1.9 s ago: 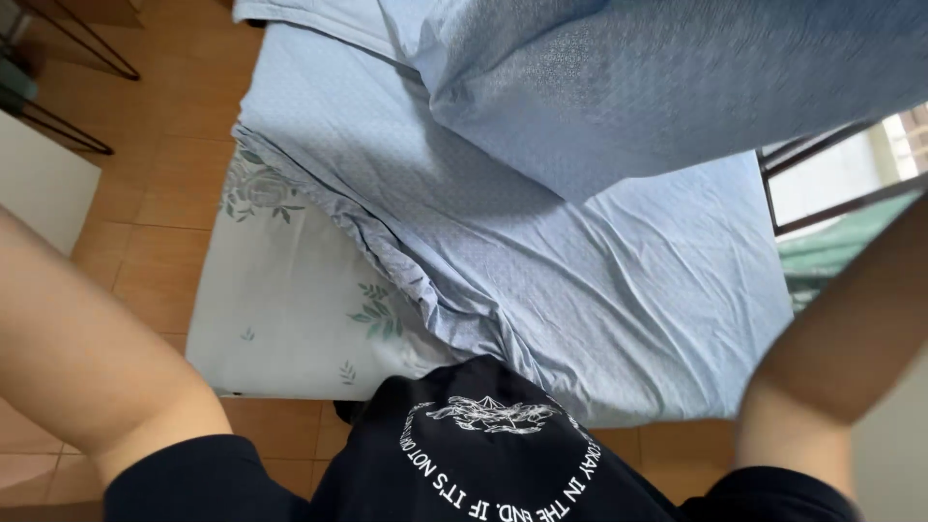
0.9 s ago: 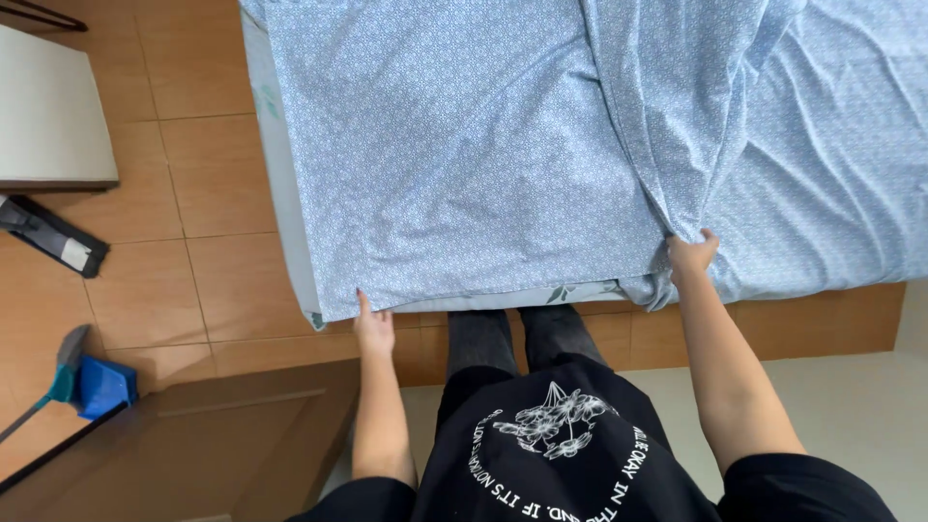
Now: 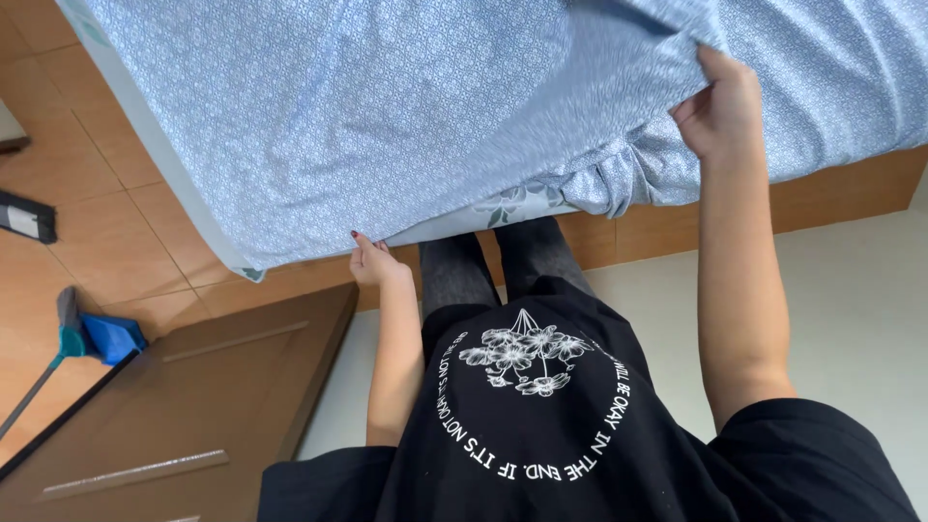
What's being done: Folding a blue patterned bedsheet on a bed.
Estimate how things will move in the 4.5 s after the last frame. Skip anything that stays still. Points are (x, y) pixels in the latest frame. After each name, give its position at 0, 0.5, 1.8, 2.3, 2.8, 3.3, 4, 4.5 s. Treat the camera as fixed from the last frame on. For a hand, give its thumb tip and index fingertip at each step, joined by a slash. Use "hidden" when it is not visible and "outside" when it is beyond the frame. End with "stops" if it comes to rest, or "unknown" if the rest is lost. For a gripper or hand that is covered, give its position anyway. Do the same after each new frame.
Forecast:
blue patterned bedsheet: (420, 109) (416, 118) (381, 124) (338, 155) (338, 158) (340, 150) (372, 169) (401, 236)
left hand: (353, 235)/(365, 241) (351, 233)/(357, 224) outside/(31, 489) outside outside outside outside/(14, 505) outside
right hand: (704, 46)/(679, 43) (660, 103)/(652, 105) (558, 19)/(548, 20) (483, 88)/(487, 84) (503, 22)/(486, 39) (446, 34)/(468, 32) outside unknown

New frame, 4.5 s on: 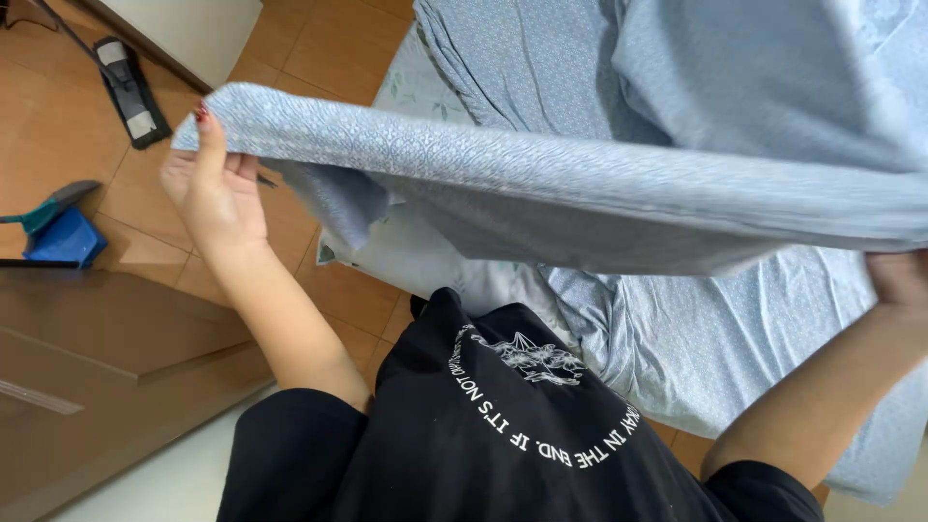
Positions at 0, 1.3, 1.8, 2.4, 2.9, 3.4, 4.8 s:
blue patterned bedsheet: (594, 174) (534, 171) (516, 164) (480, 150) (495, 234) (487, 252) (508, 218)
left hand: (204, 122)/(216, 114) (306, 198)/(300, 203) unknown

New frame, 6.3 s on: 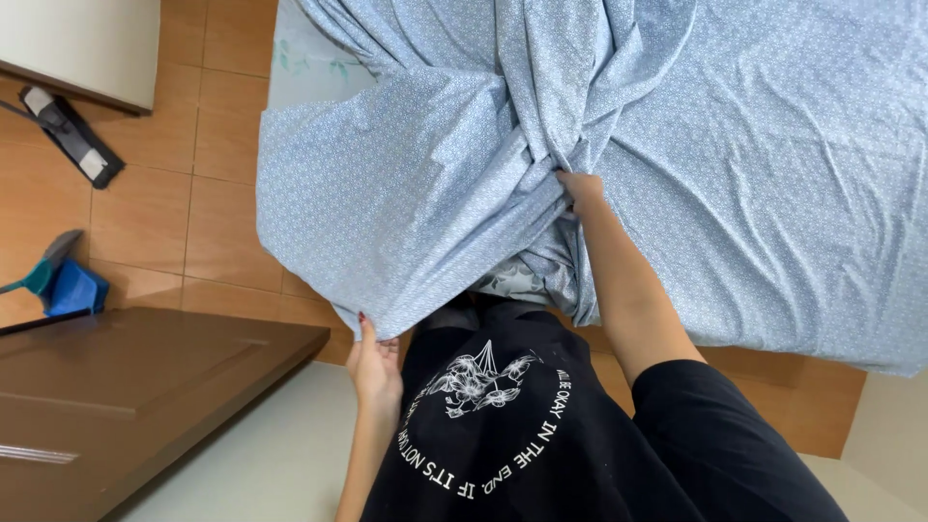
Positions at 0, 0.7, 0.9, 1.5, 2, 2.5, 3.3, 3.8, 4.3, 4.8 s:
blue patterned bedsheet: (442, 174) (450, 151) (453, 173) (424, 186) (442, 189) (448, 192) (447, 187) (476, 101) outside (514, 162)
left hand: (364, 321)/(376, 321) (288, 275)/(302, 264) (344, 299)/(351, 293) (376, 345)/(386, 342) (371, 345)/(383, 343) (374, 346)/(382, 345) (389, 327)/(401, 322) (238, 200)/(247, 181) unknown
right hand: (561, 172)/(570, 179) (635, 69)/(635, 50) (625, 159)/(626, 157) (528, 93)/(536, 109) (590, 142)/(591, 158) (580, 167)/(586, 176) (656, 142)/(659, 151) outside outside (665, 205)/(645, 210)

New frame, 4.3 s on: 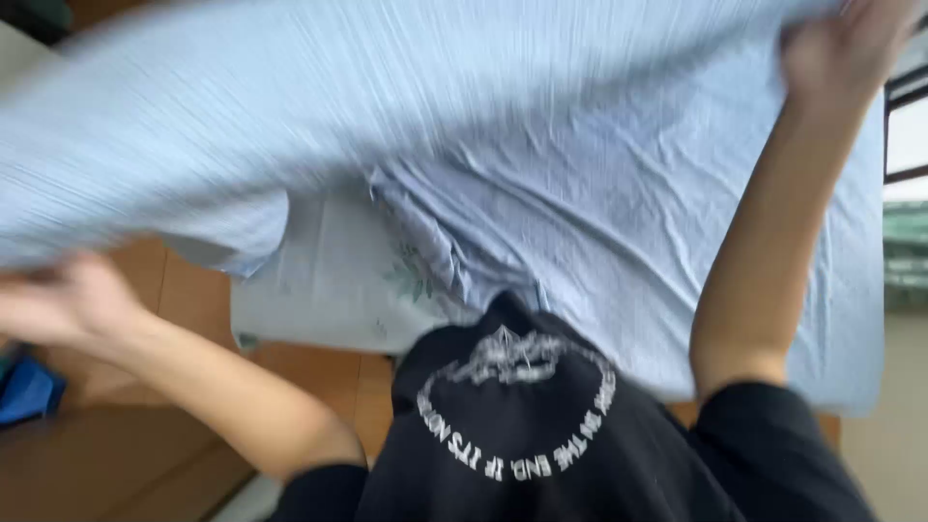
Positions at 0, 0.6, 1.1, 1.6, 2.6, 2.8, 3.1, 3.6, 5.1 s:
blue patterned bedsheet: (362, 87) (456, 230) (217, 133) (483, 177) (466, 91) (503, 174) (532, 221) (504, 221) (465, 226)
right hand: (817, 23)/(805, 4) (598, 260)/(583, 265) unknown

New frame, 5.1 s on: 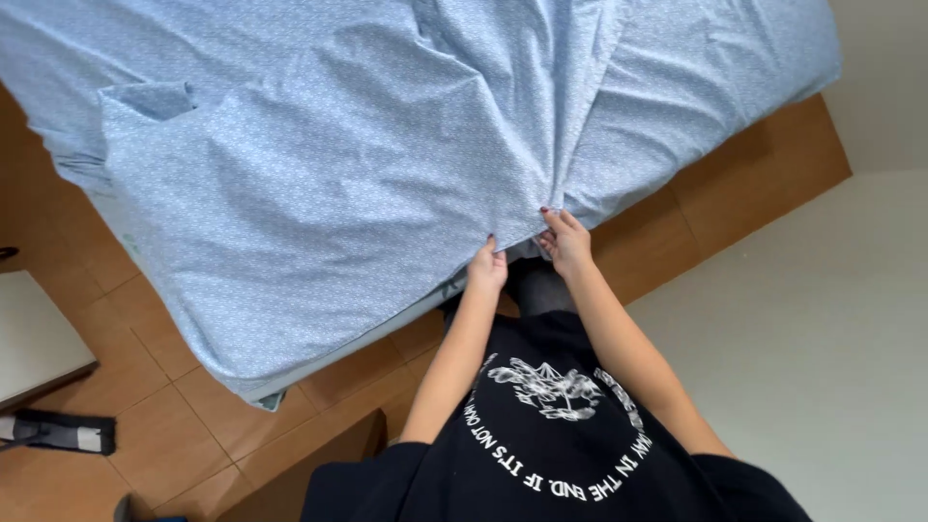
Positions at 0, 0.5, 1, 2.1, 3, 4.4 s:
blue patterned bedsheet: (362, 188) (400, 166) (399, 157) (483, 155) outside outside
left hand: (491, 234)/(488, 229) (483, 249)/(474, 240) (426, 255)/(413, 247) (416, 263)/(412, 248) (135, 197)/(121, 132) (76, 282)/(72, 270)
right hand: (550, 212)/(546, 209) (568, 131)/(540, 145) (574, 45)/(551, 47) outside outside outside

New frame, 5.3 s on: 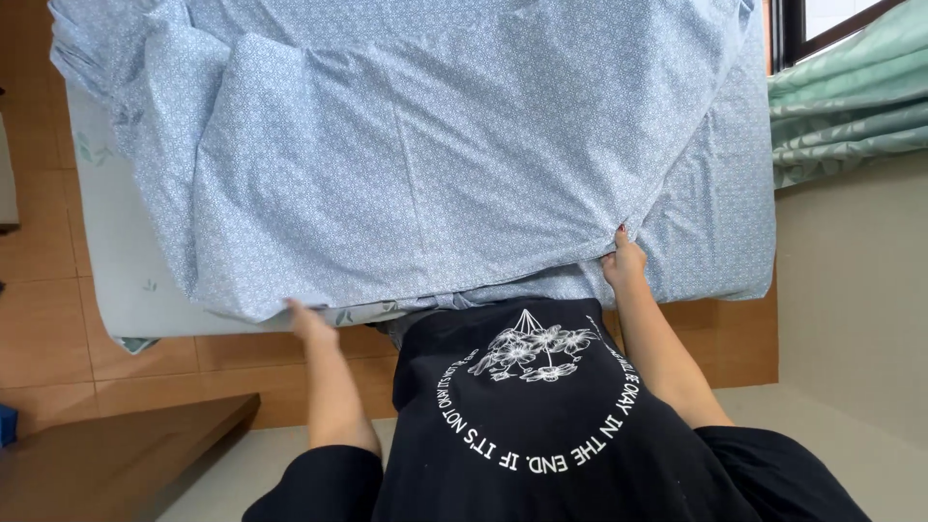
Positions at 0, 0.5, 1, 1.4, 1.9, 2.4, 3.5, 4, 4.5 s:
blue patterned bedsheet: (428, 167) (403, 180) (404, 183) (414, 176) (411, 161) (512, 146) (449, 237) (446, 222) (440, 215)
left hand: (283, 297)/(306, 307) (502, 262)/(519, 287) (466, 244)/(480, 232) (467, 247)/(479, 247) (294, 280)/(318, 294) (123, 227)/(172, 233) (268, 275)/(277, 266) (274, 259)/(285, 250) (251, 257)/(261, 250)
right hand: (621, 229)/(615, 227) (602, 215)/(595, 207) (622, 223)/(608, 213) (606, 217)/(586, 207) (641, 108)/(616, 91) outside (613, 218)/(603, 214) (627, 231)/(613, 230) (619, 188)/(614, 181)

